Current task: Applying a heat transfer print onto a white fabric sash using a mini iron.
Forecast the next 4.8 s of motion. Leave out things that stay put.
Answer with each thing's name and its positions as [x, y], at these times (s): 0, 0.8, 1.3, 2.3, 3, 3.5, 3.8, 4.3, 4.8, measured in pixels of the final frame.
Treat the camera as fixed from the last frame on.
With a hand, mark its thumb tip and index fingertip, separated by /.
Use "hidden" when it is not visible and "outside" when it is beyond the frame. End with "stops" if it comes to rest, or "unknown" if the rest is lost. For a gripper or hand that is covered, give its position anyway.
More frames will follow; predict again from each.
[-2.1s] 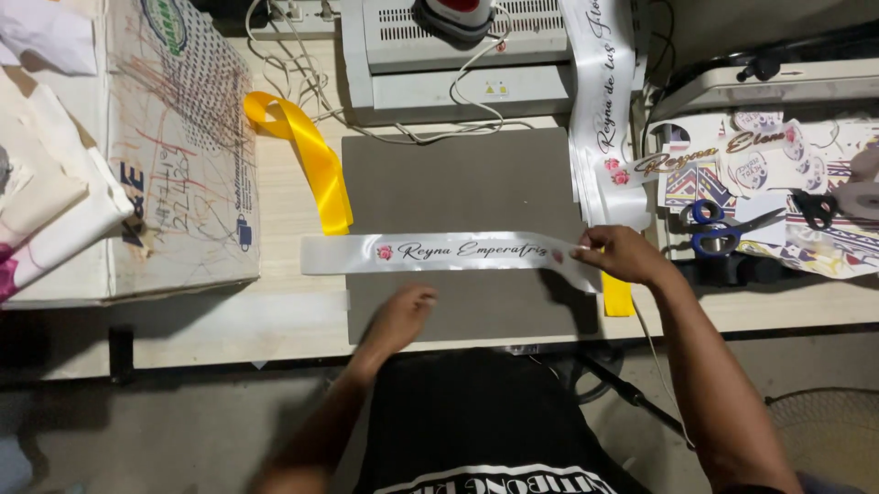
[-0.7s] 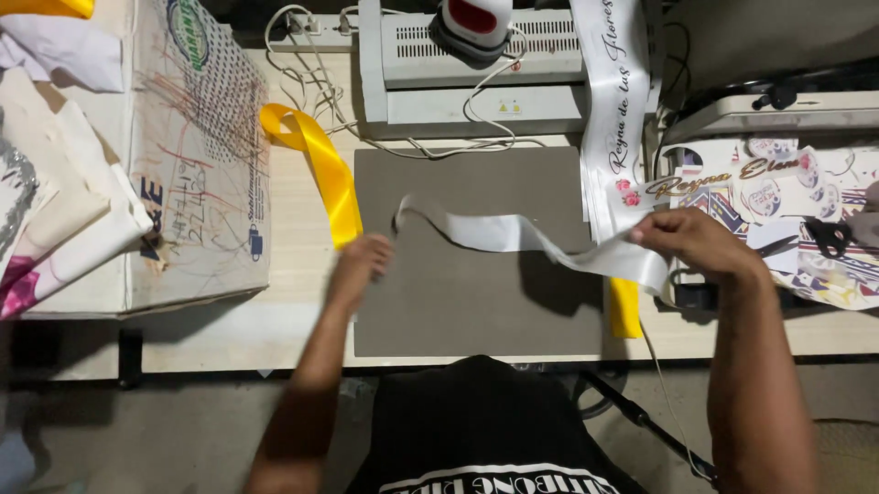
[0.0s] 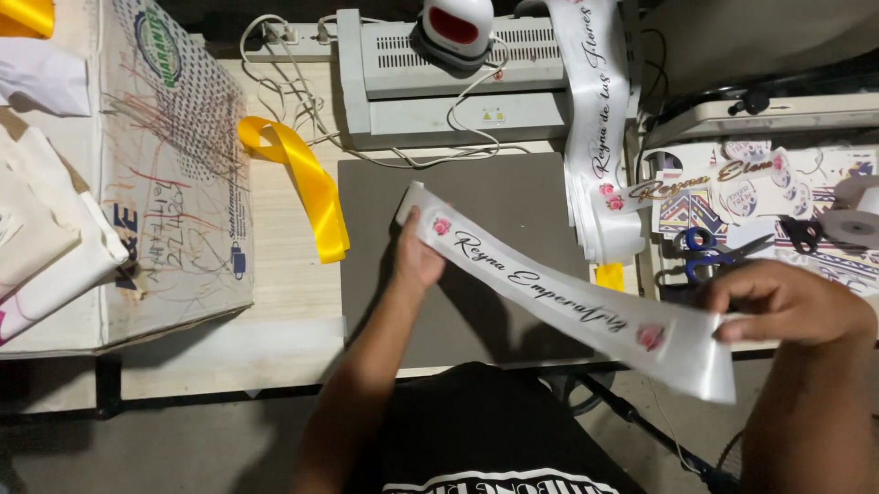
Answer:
white satin sash printed Reyna Emperatriz: [538, 288] [472, 239] [472, 239] [484, 264] [471, 267] [470, 269] [469, 270] [472, 268] [457, 268]
clear transfer film strip: hidden hidden hidden hidden hidden hidden [470, 268] [468, 263] [498, 237]
left hand: [407, 208]/[438, 203] [312, 224]/[322, 221] [306, 227]/[315, 218] [363, 291]/[362, 282] [383, 309]/[380, 293] [382, 311]/[380, 291] stops
right hand: [721, 328]/[725, 331] [621, 231]/[619, 239] [635, 234]/[630, 239] [437, 282]/[436, 273] [390, 284]/[390, 283] [388, 280]/[394, 280] [393, 276]/[400, 272] [410, 265]/[414, 264] [530, 226]/[523, 233]

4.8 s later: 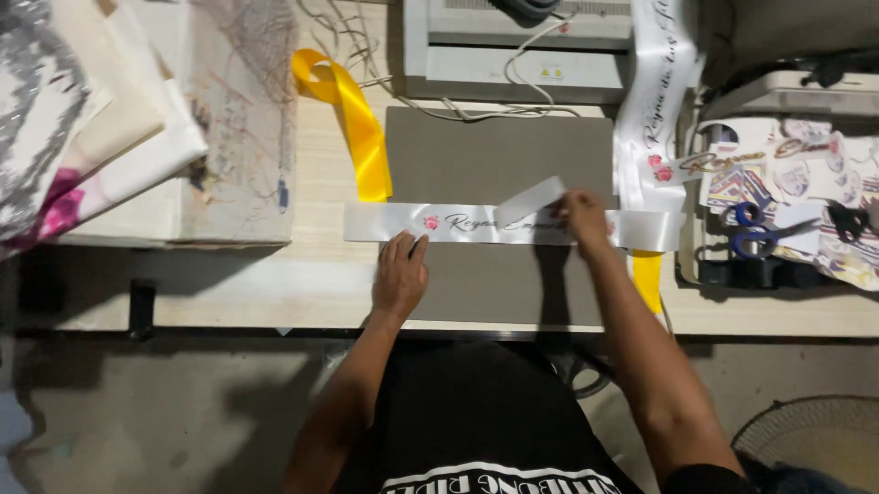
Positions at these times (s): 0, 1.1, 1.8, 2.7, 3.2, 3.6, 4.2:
white satin sash printed Reyna Emperatriz: [497, 224] [526, 230] [527, 231] [514, 231] [515, 221] [497, 221] [490, 219]
clear transfer film strip: [533, 203] [651, 200] [541, 227] [518, 228] [519, 221] [500, 221] [493, 219]
left hand: [420, 263]/[423, 237] [566, 268]/[569, 241] [559, 272]/[567, 247] [530, 258]/[533, 240] [410, 219]/[407, 192] [379, 206]/[379, 203] [411, 221]/[394, 198]
right hand: [568, 193]/[559, 200] [738, 183]/[730, 185] [586, 225]/[590, 223] [559, 233]/[570, 223] [552, 232]/[565, 234] [519, 255]/[530, 257] [488, 262]/[492, 241]

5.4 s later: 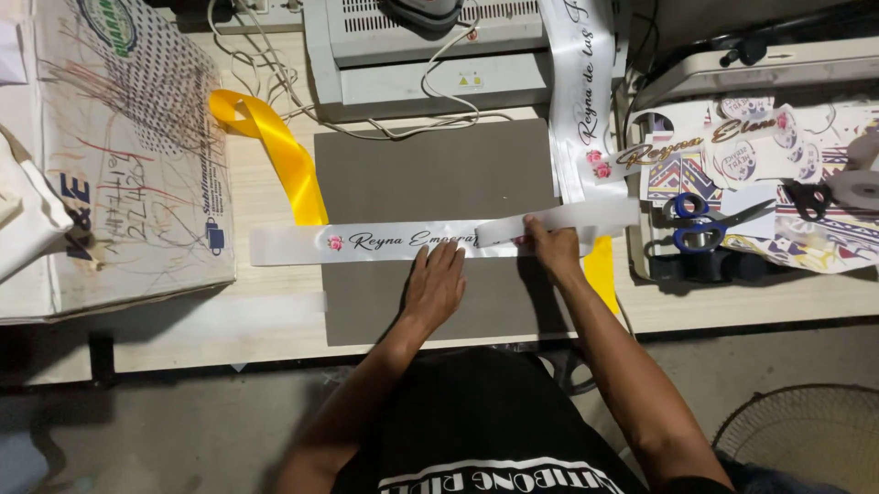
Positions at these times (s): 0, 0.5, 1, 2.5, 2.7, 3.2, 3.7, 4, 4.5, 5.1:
white satin sash printed Reyna Emperatriz: [426, 242] [431, 244] [434, 246] [396, 245] [402, 244] [412, 240] [479, 259] [463, 268] [514, 191] [557, 71]
clear transfer film strip: [552, 221] [587, 211] [671, 166] [247, 322] hidden hidden hidden hidden hidden hidden
left hand: [464, 280]/[461, 250] [470, 282]/[466, 253] [498, 278]/[490, 250] [234, 307]/[215, 300] [290, 265]/[272, 240] [314, 256]/[313, 255] [391, 336]/[398, 334] [408, 224]/[468, 230] [450, 37]/[457, 26] outside
right hand: [527, 217]/[527, 231] [618, 190]/[613, 196] [640, 193]/[637, 191] [326, 327]/[333, 319] [369, 322]/[370, 316] [402, 327]/[402, 325] [478, 247]/[458, 235] [474, 317]/[455, 305] [567, 311]/[556, 299] [588, 200]/[585, 203]

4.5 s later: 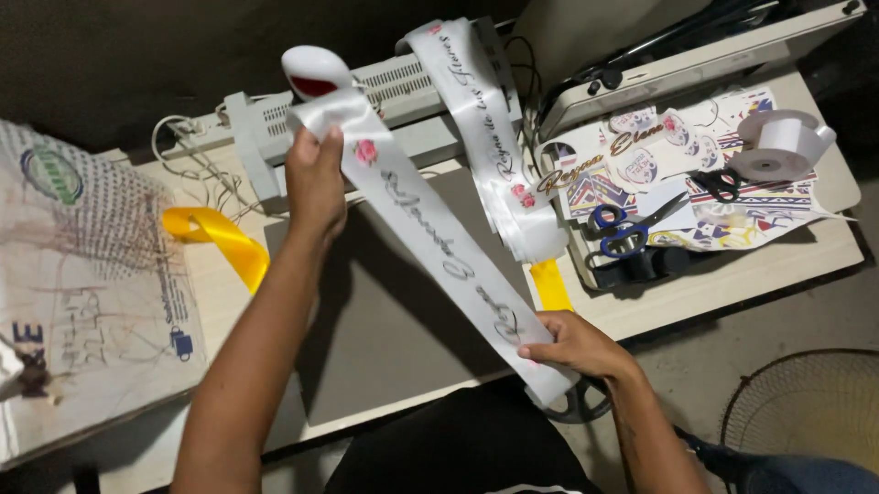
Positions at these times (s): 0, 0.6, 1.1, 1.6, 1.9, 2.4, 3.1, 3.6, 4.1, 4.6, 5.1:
white satin sash printed Reyna Emperatriz: [439, 247] [466, 121] [455, 114] [462, 110] [459, 120] [458, 146] [429, 279] [340, 222] [406, 254] [404, 236] [456, 240]
stack of white printed sashes (Reyna de las Flores): [483, 126] [483, 126] [483, 126] [481, 137] [479, 143] [476, 155] [430, 258] [375, 229] [423, 244] [421, 236] [469, 245]
left hand: [337, 129]/[345, 116] outside [423, 14]/outside [433, 142]/[424, 113] [382, 281]/[384, 270] [393, 268]/[398, 254] [388, 243]/[444, 235] [241, 162]/[294, 136] [358, 240]/[383, 220] [381, 253]/[400, 229] [432, 286]/[438, 248]
right hand: [519, 351]/[511, 339] [522, 234]/[522, 236] [516, 227]/[533, 207] [463, 133]/[496, 92] [448, 131]/[488, 105] [453, 146]/[461, 139] [446, 329]/[437, 308] [425, 342]/[414, 320] [428, 327]/[419, 288] [431, 311]/[430, 262] [463, 252]/[458, 244]

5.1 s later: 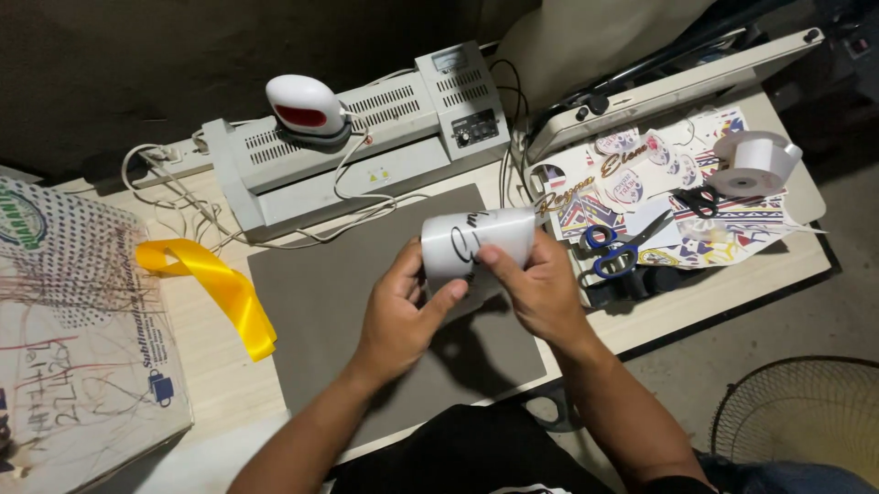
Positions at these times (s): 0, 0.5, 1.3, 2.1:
white satin sash printed Reyna Emperatriz: [474, 240] [474, 239] [463, 224] [446, 69]
stack of white printed sashes (Reyna de las Flores): [488, 244] [480, 245] [473, 218] [463, 77]
left hand: [462, 287]/[463, 249] [459, 283]/[448, 250] [398, 160]/[430, 147] outside
right hand: [488, 252]/[480, 244] [494, 262]/[489, 231] [499, 265]/[490, 217] [484, 192]/[485, 188]

